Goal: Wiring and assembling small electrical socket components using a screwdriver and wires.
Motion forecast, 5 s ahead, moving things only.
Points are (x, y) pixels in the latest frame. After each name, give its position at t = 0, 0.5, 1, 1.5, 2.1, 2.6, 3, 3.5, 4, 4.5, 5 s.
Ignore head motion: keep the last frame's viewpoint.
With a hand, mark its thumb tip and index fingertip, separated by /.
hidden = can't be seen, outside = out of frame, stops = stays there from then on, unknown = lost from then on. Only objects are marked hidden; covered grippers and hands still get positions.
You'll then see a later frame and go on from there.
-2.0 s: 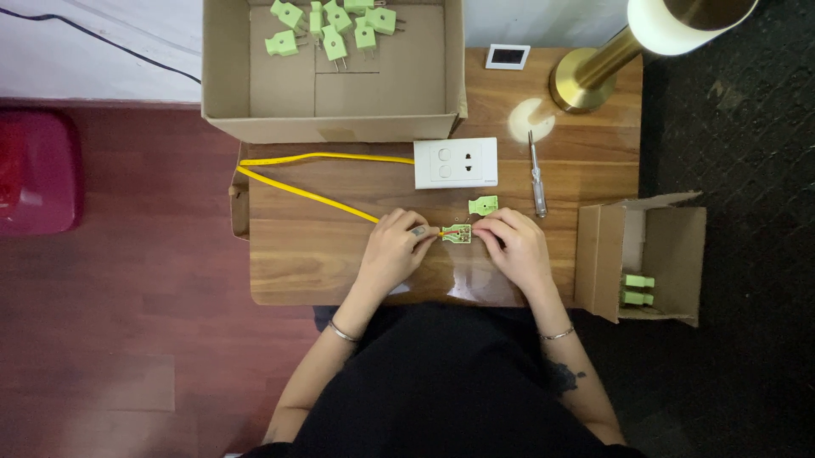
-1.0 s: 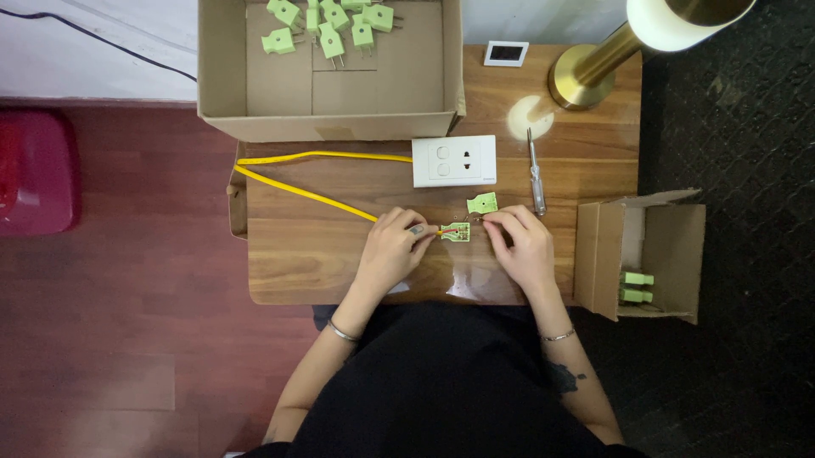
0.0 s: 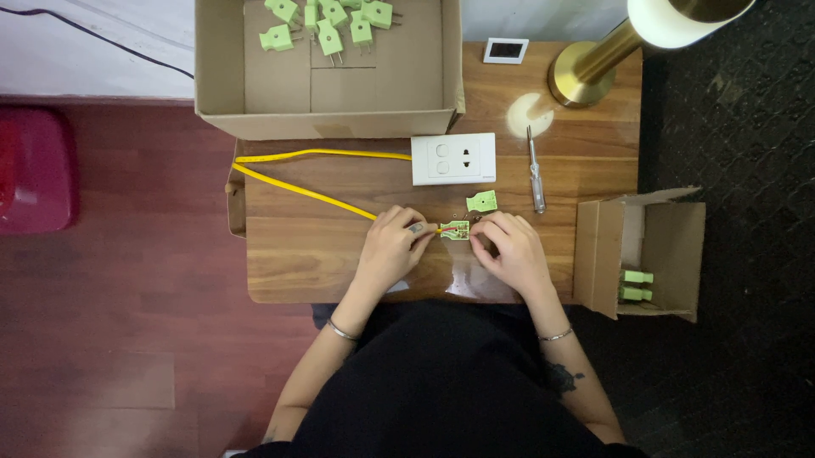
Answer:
left hand: (429, 234)/(430, 233) (429, 235)/(430, 233) (429, 234)/(431, 233) (420, 237)/(428, 234) (407, 243)/(427, 232) (426, 211)/(440, 207) (434, 205)/(448, 197) (424, 203)/(433, 199) (444, 227)/(450, 215) (450, 243)/(454, 222) (449, 241)/(453, 221)
right hand: (473, 239)/(473, 236) (485, 231)/(486, 230) (485, 227)/(484, 226) (464, 238)/(467, 218) (462, 239)/(465, 220) (463, 239)/(465, 221) (462, 240)/(465, 220) (462, 240)/(464, 221) (463, 241)/(464, 221) (485, 231)/(478, 225) (485, 231)/(484, 227)

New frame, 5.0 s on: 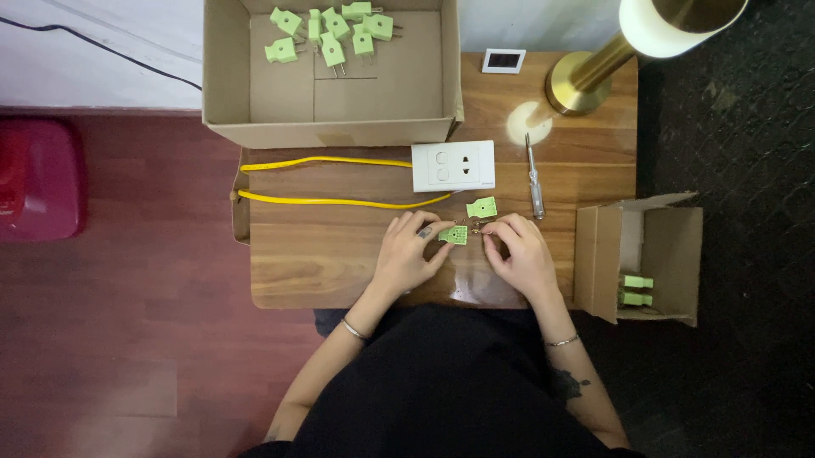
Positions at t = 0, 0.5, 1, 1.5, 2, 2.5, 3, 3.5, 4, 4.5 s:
metal plug prong: (479, 232) (477, 232) (469, 235) (464, 240) (463, 241) (464, 240) (463, 240) (464, 240) (465, 240) (471, 240)
right hand: (485, 237)/(483, 233) (484, 236)/(484, 235) (475, 234)/(472, 236) (467, 240)/(466, 241) (468, 243)/(467, 243) (472, 243)/(468, 244) (476, 244)/(472, 247) (475, 242)/(471, 247) (475, 244)/(469, 243) (490, 226)/(490, 225)

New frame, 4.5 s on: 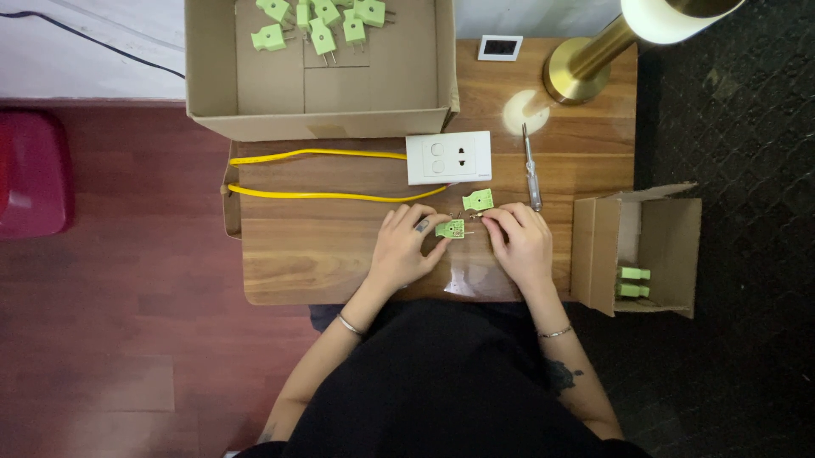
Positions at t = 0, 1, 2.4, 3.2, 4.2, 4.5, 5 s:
green plug cover: (478, 200) (478, 200) (476, 200) (480, 198) (481, 202) (482, 204) (460, 224)
metal plug prong: (479, 215) (464, 224) (467, 226) (468, 224) (468, 226) (468, 226) hidden
right hand: (487, 219)/(486, 218) (470, 223)/(470, 225) (485, 211)/(475, 202) (483, 208)/(483, 201) (478, 213)/(489, 192) (480, 215)/(489, 195) (461, 235)/(461, 215)

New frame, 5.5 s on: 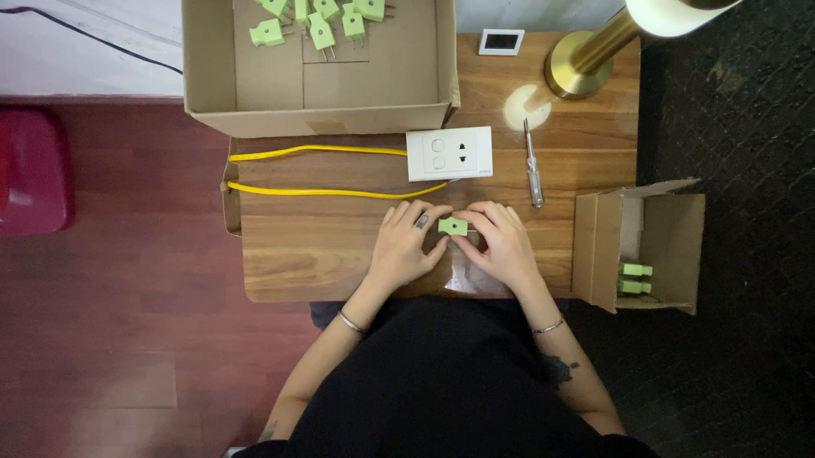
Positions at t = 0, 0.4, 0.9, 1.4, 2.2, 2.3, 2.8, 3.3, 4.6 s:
left hand: (444, 239)/(451, 211) (448, 234)/(442, 224) (449, 233)/(444, 224) (443, 236)/(441, 227) (450, 217)/(446, 216) (450, 216)/(447, 215) (447, 225)/(447, 218) (449, 234)/(452, 226) (439, 238)/(453, 232)
right hand: (456, 236)/(455, 217) (455, 237)/(454, 221) (460, 233)/(459, 222) (457, 238)/(459, 232) (458, 236)/(465, 233) (458, 237)/(465, 233) (459, 235)/(463, 231) (459, 235)/(465, 231) (478, 216)/(472, 216)

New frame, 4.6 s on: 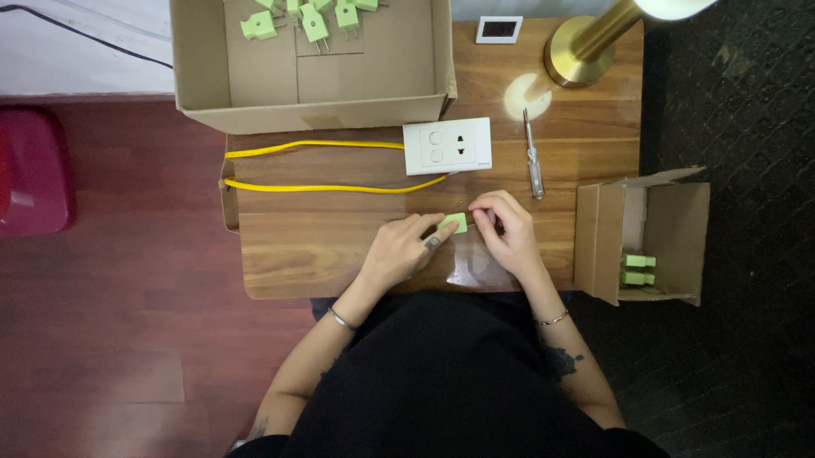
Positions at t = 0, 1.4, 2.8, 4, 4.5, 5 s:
green plug housing base: (455, 223) (445, 200) (453, 205) (445, 197) stops
green plug cover: (455, 225) (445, 196) (454, 202) (446, 194) stops
clear-handled screwdriver: (532, 156) (532, 156) (532, 156) (537, 206) (491, 225) (486, 220)
left hand: (438, 233)/(452, 227) (434, 205)/(439, 196) (453, 216)/(450, 204) (445, 206)/(444, 199) stops
right hand: (477, 210)/(471, 209) (468, 201)/(467, 201) (471, 196)/(479, 191) (540, 215)/(549, 210) (497, 231)/(499, 227) (491, 227)/(493, 223)

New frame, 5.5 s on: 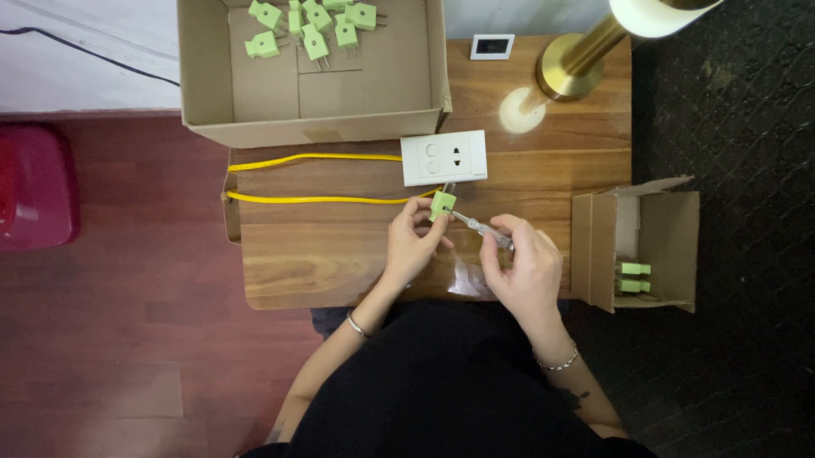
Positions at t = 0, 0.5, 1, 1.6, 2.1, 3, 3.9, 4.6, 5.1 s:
right hand: (489, 234)/(494, 224) (485, 235)/(492, 218) (485, 227)/(494, 214) (498, 231)/(499, 220) (483, 235)/(480, 219) (482, 231)/(490, 204) (484, 235)/(492, 208) (482, 231)/(485, 218) (481, 234)/(486, 232)

